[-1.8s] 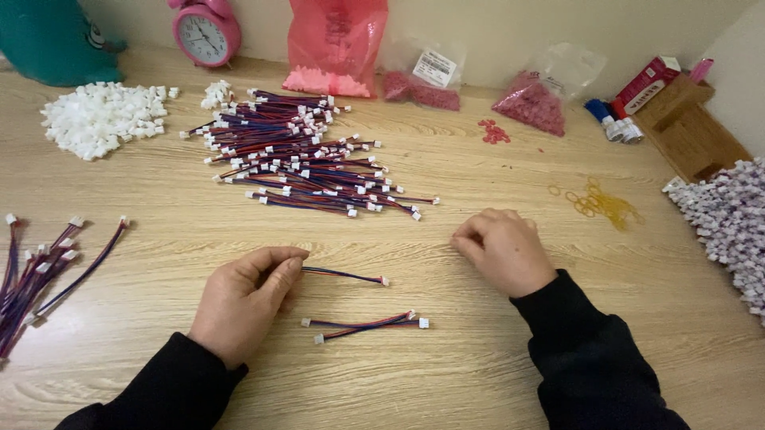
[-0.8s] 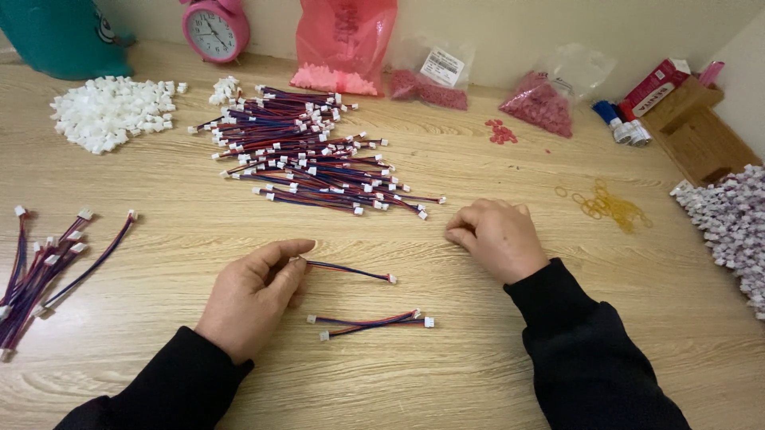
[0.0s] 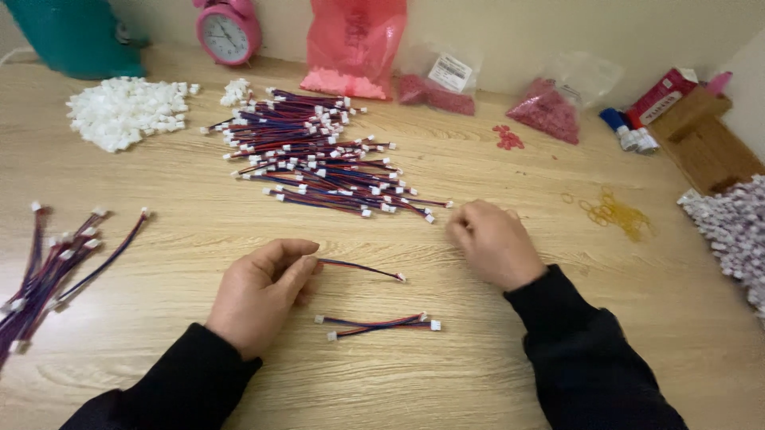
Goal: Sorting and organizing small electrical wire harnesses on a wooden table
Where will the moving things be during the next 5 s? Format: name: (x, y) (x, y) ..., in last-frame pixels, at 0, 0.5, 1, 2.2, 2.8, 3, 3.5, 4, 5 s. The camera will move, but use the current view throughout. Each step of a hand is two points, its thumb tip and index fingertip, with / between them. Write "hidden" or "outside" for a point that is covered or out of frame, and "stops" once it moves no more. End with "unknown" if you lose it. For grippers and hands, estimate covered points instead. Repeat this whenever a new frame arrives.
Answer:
red and blue wire harness: (359, 266) (343, 257) (334, 257) (363, 263) (369, 266) (339, 267) (370, 271) (384, 302) (377, 302)
red and blue wire harness: (323, 204) (323, 204) (323, 204) (323, 204) (323, 204) (323, 204) (323, 204) (324, 205) (373, 257)
left hand: (313, 260)/(320, 253) (316, 261)/(318, 247) (312, 258)/(316, 246) (326, 265)/(322, 238) (329, 269)/(329, 243) (329, 268)/(325, 237) (336, 274)/(339, 242) (338, 284)/(345, 278) (316, 262)/(324, 248)
right hand: (456, 228)/(456, 237) (348, 261)/(346, 243) (336, 263)/(332, 245) (322, 271)/(319, 261) (329, 268)/(322, 266) (338, 270)/(327, 264) (335, 279)/(328, 267) (367, 222)/(369, 211) (428, 262)/(428, 263)

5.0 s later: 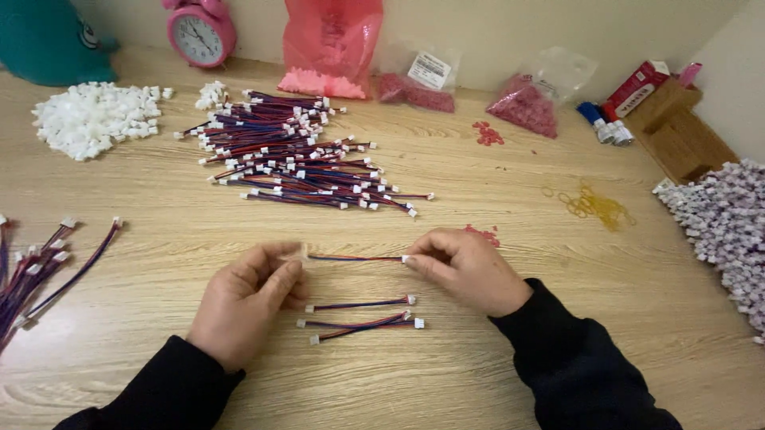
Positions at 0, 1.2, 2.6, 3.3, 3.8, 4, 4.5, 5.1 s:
red and blue wire harness: (355, 258) (343, 264) (341, 262) (305, 253) (309, 256) (338, 261) (332, 258) (339, 265)
left hand: (296, 266)/(304, 251) (292, 261)/(297, 257) (295, 261)/(296, 248) (287, 255)/(293, 241) (293, 255)/(291, 237) (299, 258)/(295, 238) stops
right hand: (410, 261)/(410, 261) (456, 245)/(461, 245) (402, 245)/(403, 243) (319, 272)/(311, 255) (320, 265)/(313, 250) (305, 266)/(292, 258) (300, 265)/(297, 257) (309, 269)/(298, 264)

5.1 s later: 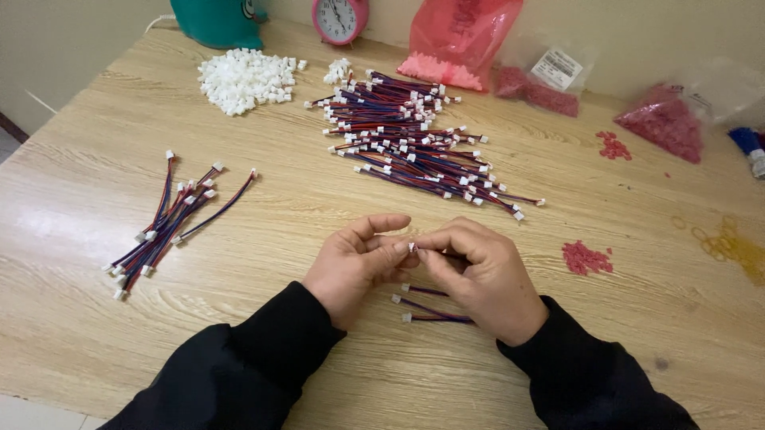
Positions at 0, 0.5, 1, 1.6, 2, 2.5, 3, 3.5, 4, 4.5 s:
red and blue wire harness: (449, 254) (450, 256) (446, 253) (451, 257) (452, 258) (450, 261) (451, 265) (452, 263) (427, 258) (447, 273)
left hand: (406, 246)/(405, 224) (409, 243)/(410, 226) (405, 239)/(405, 224) (407, 245)/(405, 225) (407, 246)/(405, 225) (405, 248)/(407, 227) (406, 252)/(410, 229) (409, 254)/(411, 229) (418, 264)/(421, 245) (409, 256)/(418, 236)
right hand: (422, 252)/(413, 245) (421, 252)/(413, 244) (423, 250)/(414, 242) (422, 254)/(413, 247) (425, 259)/(418, 249) (425, 256)/(415, 251) (418, 260)/(416, 255) (427, 262)/(418, 255) (431, 262)/(420, 255) (511, 209)/(514, 204)

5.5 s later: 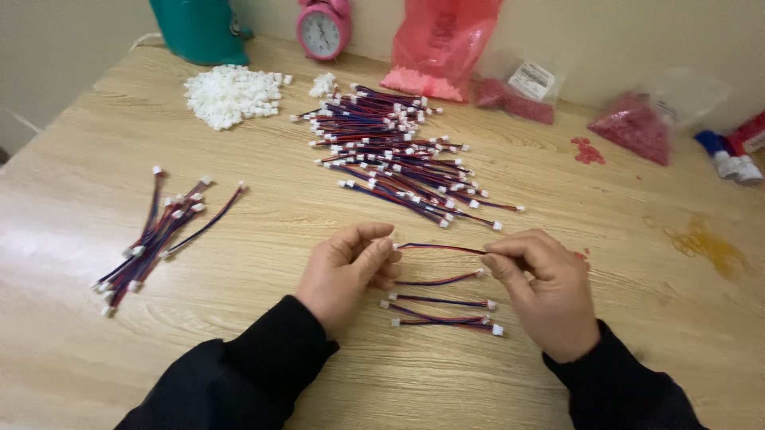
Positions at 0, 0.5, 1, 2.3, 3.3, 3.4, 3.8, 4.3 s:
red and blue wire harness: (445, 247) (427, 241) (428, 243) (436, 253) (434, 258) (432, 257) (441, 258) (409, 259)
left hand: (387, 244)/(390, 235) (381, 247)/(386, 238) (381, 247)/(387, 237) (394, 251)/(391, 233) (397, 250)/(394, 230) (397, 252)/(396, 234) (398, 250)/(394, 227) (404, 260)/(408, 243)
right hand: (489, 257)/(490, 255) (613, 242)/(596, 229) (581, 245)/(589, 251) (403, 255)/(397, 244) (400, 253)/(394, 246) (399, 257)/(395, 248) (411, 256)/(402, 245) (413, 265)/(402, 259)

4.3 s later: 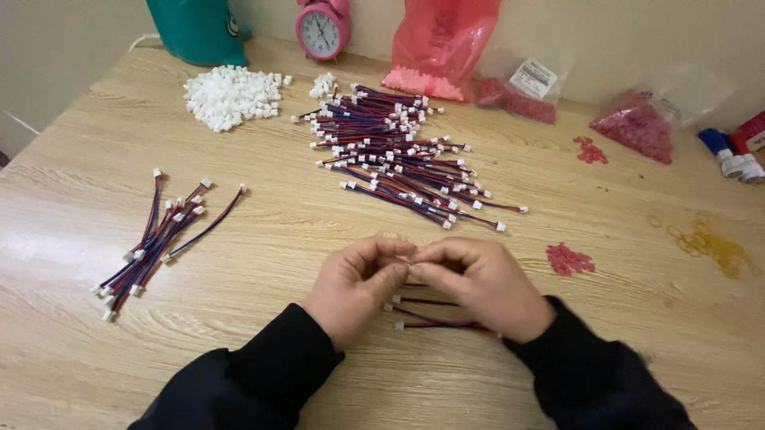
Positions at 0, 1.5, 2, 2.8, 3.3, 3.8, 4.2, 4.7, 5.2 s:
red and blue wire harness: (412, 262) (434, 285) stops
red and blue wire harness: (460, 214) (436, 257) (434, 254) (431, 260) (441, 263) (430, 247) (429, 254) (430, 261) (437, 269)
left hand: (407, 263)/(411, 246) (387, 255)/(389, 245) (384, 254)/(386, 244) (384, 256)/(385, 244) (389, 253)/(390, 242) (390, 247)/(384, 228) (393, 251)/(390, 232) (393, 251)/(390, 229) (404, 260)/(404, 237)
right hand: (416, 268)/(406, 262) (538, 253)/(539, 249) (617, 285)/(594, 269) (584, 298)/(584, 300) (498, 281)/(491, 265) (407, 250)/(400, 240) (398, 253)/(387, 240) (399, 259)/(396, 250) (407, 265)/(403, 257)

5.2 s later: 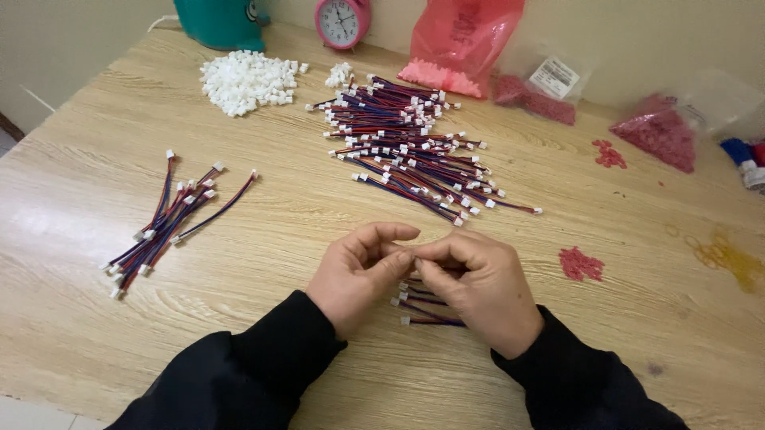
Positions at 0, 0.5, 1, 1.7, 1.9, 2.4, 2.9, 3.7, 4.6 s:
red and blue wire harness: (447, 269) (456, 308) (453, 316) stops
red and blue wire harness: (500, 202) (493, 202) (520, 232) (458, 259) (449, 263) (448, 257) (449, 259) stops
left hand: (414, 257)/(414, 234) (422, 269)/(422, 277) (409, 251)/(411, 227) (405, 256)/(406, 256) (398, 250)/(401, 242) stops
right hand: (417, 263)/(414, 255) (513, 212)/(520, 208) (533, 237)/(533, 248) (553, 263)/(538, 253) (642, 290)/(622, 275) (629, 299)/(622, 293) (589, 312)/(589, 313) (609, 297)/(607, 299) (629, 285)/(611, 272)

